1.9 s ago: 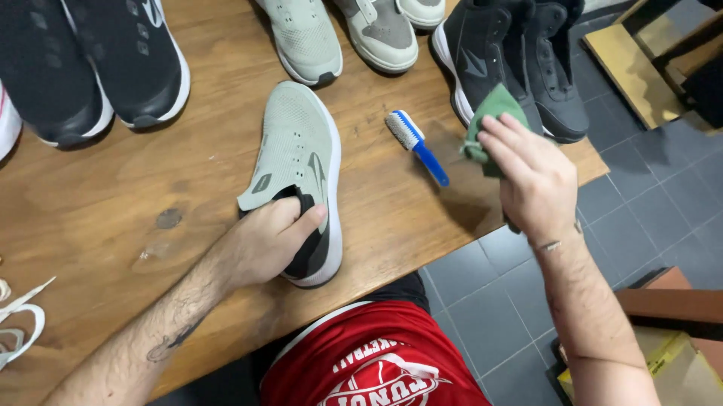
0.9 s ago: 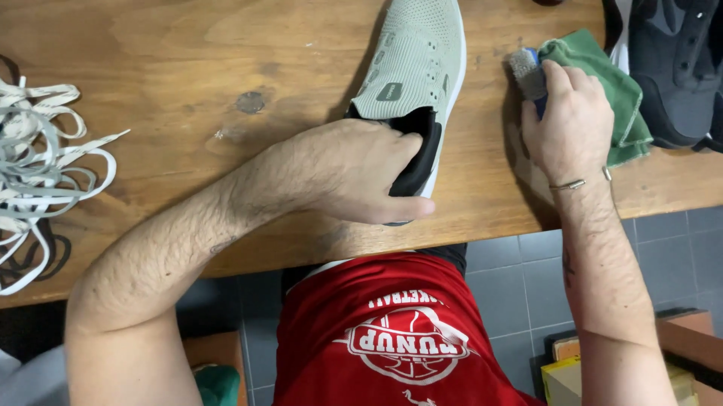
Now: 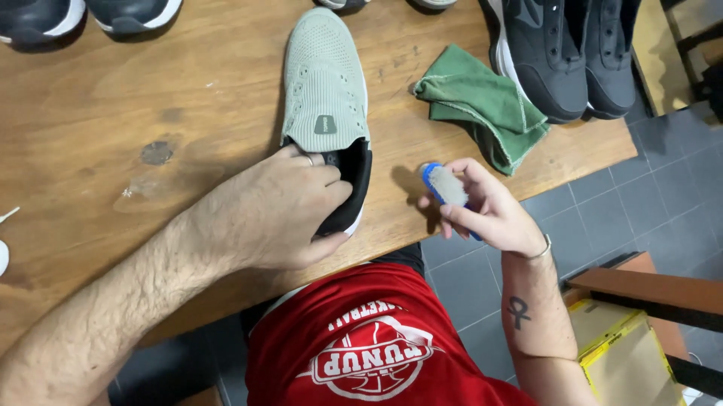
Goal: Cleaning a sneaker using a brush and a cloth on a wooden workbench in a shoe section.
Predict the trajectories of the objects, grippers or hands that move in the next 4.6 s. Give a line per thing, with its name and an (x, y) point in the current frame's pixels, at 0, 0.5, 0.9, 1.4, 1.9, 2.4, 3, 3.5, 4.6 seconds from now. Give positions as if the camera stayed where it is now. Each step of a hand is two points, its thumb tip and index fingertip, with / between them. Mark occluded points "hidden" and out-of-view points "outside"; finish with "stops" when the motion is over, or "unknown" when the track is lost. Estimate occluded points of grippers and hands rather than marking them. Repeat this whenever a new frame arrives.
blue and white shoe brush: (451, 197) (423, 237) (402, 250) (368, 238) (401, 233) (433, 210) (428, 211) (421, 214) (389, 234)
left hand: (355, 229)/(320, 212) (369, 230)/(334, 212) (385, 213)/(346, 203) (391, 200)/(354, 197) (394, 203)/(355, 200) (396, 204)/(353, 204) (393, 207)/(354, 204) (393, 209)/(356, 205) (398, 201)/(363, 199)
right hand: (442, 207)/(442, 183) (434, 248)/(413, 218) (404, 263)/(391, 251) (374, 249)/(367, 240) (400, 246)/(390, 235) (429, 223)/(423, 214) (429, 224)/(424, 213) (423, 223)/(415, 214) (380, 245)/(374, 236)

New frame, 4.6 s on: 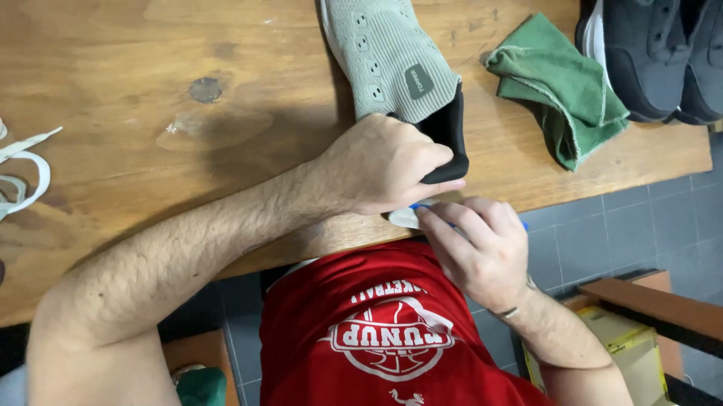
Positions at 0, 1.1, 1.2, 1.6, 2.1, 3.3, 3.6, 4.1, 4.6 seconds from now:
light green knit sneaker: (395, 74) (390, 72) (388, 70) (367, 74) (339, 81) (347, 84) outside outside outside
blue and white shoe brush: (432, 214) (500, 170) (506, 177) (532, 168) (533, 160) (521, 157) (517, 158) (508, 166) (504, 166)
left hand: (459, 180)/(418, 172) (463, 182)/(416, 173) (464, 186)/(416, 176) (438, 189)/(392, 184) (371, 191)/(353, 168) (310, 11)/(309, 25) outside outside outside
right hand: (427, 224)/(422, 214) (499, 182)/(494, 174) (510, 192)/(505, 179) (528, 183)/(528, 160) (539, 170)/(535, 145) (527, 166)/(531, 133) (524, 166)/(525, 140) (515, 176)/(518, 143) (514, 179)/(513, 150)

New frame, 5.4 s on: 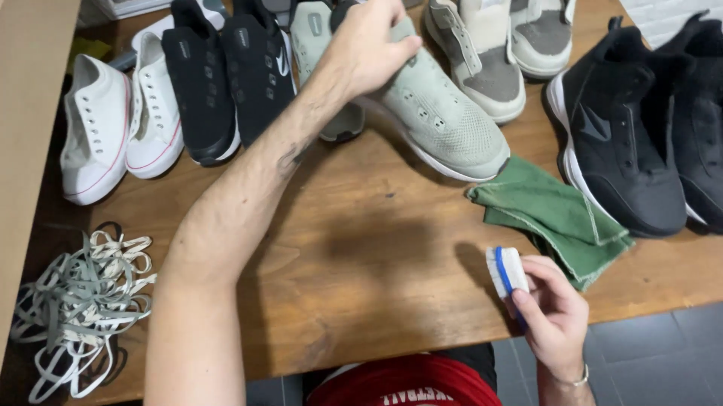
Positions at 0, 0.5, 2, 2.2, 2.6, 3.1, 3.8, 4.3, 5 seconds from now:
light green knit sneaker: (429, 104) (381, 224) (394, 270) (388, 281) (389, 286) (385, 288) (388, 287) (389, 294) (398, 286)
blue and white shoe brush: (498, 277) (495, 270) (396, 316) (440, 285) (422, 291) (401, 312) (430, 281) (381, 338) (387, 326)
left hand: (414, 40)/(399, 40) (319, 192)/(321, 197) (398, 313)/(409, 327) (384, 308)/(398, 293) (361, 306)/(385, 277) (384, 311)/(398, 318) (394, 323)/(405, 332) (400, 349)/(394, 367) (408, 334)/(414, 334)
right hand: (517, 291)/(519, 267) (499, 283)/(506, 265) (397, 326)/(399, 301) (442, 289)/(447, 266) (423, 299)/(427, 273) (401, 322)/(402, 303) (428, 289)/(433, 266) (382, 345)/(376, 322) (393, 339)/(392, 310)

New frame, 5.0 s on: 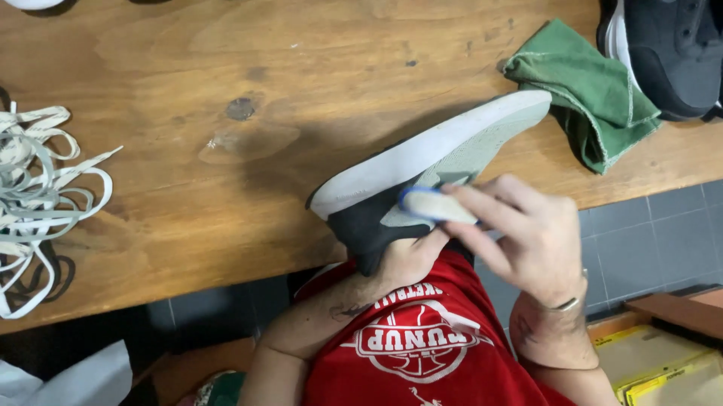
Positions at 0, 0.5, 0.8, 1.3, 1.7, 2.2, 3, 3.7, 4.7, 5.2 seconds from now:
light green knit sneaker: (418, 175) (415, 180) (410, 177) (409, 173) (407, 178) (410, 180) (410, 190) (409, 213) (409, 207) (412, 199)
blue and white shoe brush: (443, 208) (499, 166) (496, 160) (498, 163) (456, 207) (585, 150) (545, 168) (538, 193) (531, 193) (440, 238)
left hand: (449, 220)/(452, 220) (420, 208)/(431, 186) (412, 182)/(445, 173) (409, 188)/(441, 174) (405, 201)/(439, 178) (410, 204)/(433, 176) (419, 215)/(434, 201) (409, 264)/(402, 234) (405, 229)/(449, 229) (398, 223)/(462, 231)
right hand: (450, 221)/(449, 189) (494, 182)/(501, 152) (496, 172)/(506, 144) (498, 177)/(506, 150) (458, 208)/(460, 184) (574, 158)/(586, 131) (536, 176)/(546, 154) (536, 213)/(539, 189) (529, 215)/(531, 186) (447, 243)/(449, 215)

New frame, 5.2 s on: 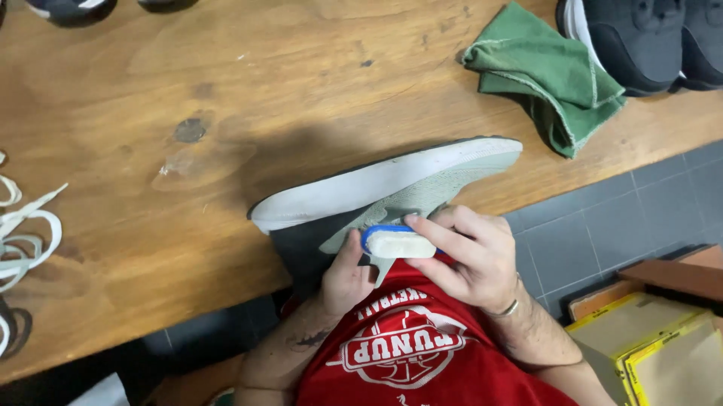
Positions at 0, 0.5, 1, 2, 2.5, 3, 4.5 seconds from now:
light green knit sneaker: (375, 205) (368, 205) (367, 180) (374, 171) (375, 173) (375, 178) (359, 188)
blue and white shoe brush: (407, 244) (530, 167) (523, 154) (468, 165) (469, 157) (490, 152) (447, 183)
left hand: (364, 232)/(430, 233) (347, 224)/(396, 201) (409, 248)/(396, 247) (381, 214)/(377, 261) (382, 216)/(392, 230) (380, 215)/(370, 257) (334, 224)/(349, 246)
right hand: (414, 248)/(414, 219) (527, 173)/(549, 149) (518, 162)/(534, 143) (470, 181)/(481, 158) (467, 171)/(480, 153) (484, 160)/(506, 141) (453, 188)/(467, 169)

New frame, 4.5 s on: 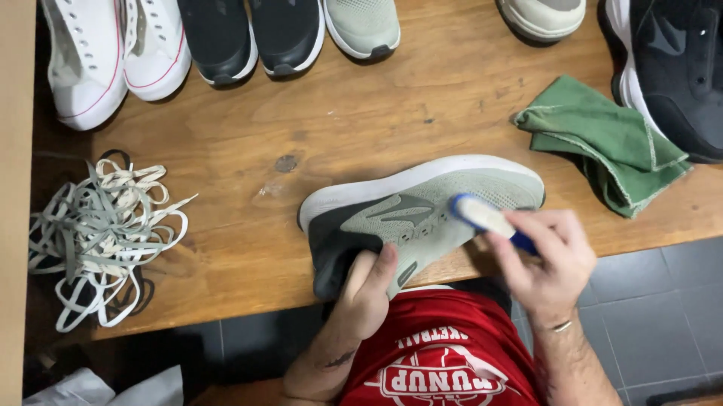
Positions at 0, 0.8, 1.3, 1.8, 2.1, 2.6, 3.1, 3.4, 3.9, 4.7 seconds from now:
light green knit sneaker: (412, 219) (413, 215) (412, 211) (408, 209) (407, 210) (410, 206) (413, 207) (412, 207) (416, 206) (421, 198)
blue and white shoe brush: (491, 222) (566, 204) (506, 216) (467, 230) (534, 193) (472, 218) (491, 192) (484, 212) (499, 200) (442, 235)
left hand: (387, 246)/(398, 270) (413, 256)/(403, 279) (417, 264)/(421, 250) (405, 263)/(397, 271) (399, 249)/(405, 267) (405, 240)/(411, 262) (408, 237)/(422, 250) (407, 235)/(426, 239) (407, 240)/(422, 250) (398, 233)/(422, 242)
right hand: (497, 227)/(511, 212) (561, 203)/(585, 196) (505, 222)/(521, 206) (471, 241)/(472, 218) (522, 211)/(538, 200) (471, 230)/(485, 212) (485, 202)/(500, 184) (477, 215)/(491, 196) (493, 211)/(509, 196) (444, 244)/(456, 222)

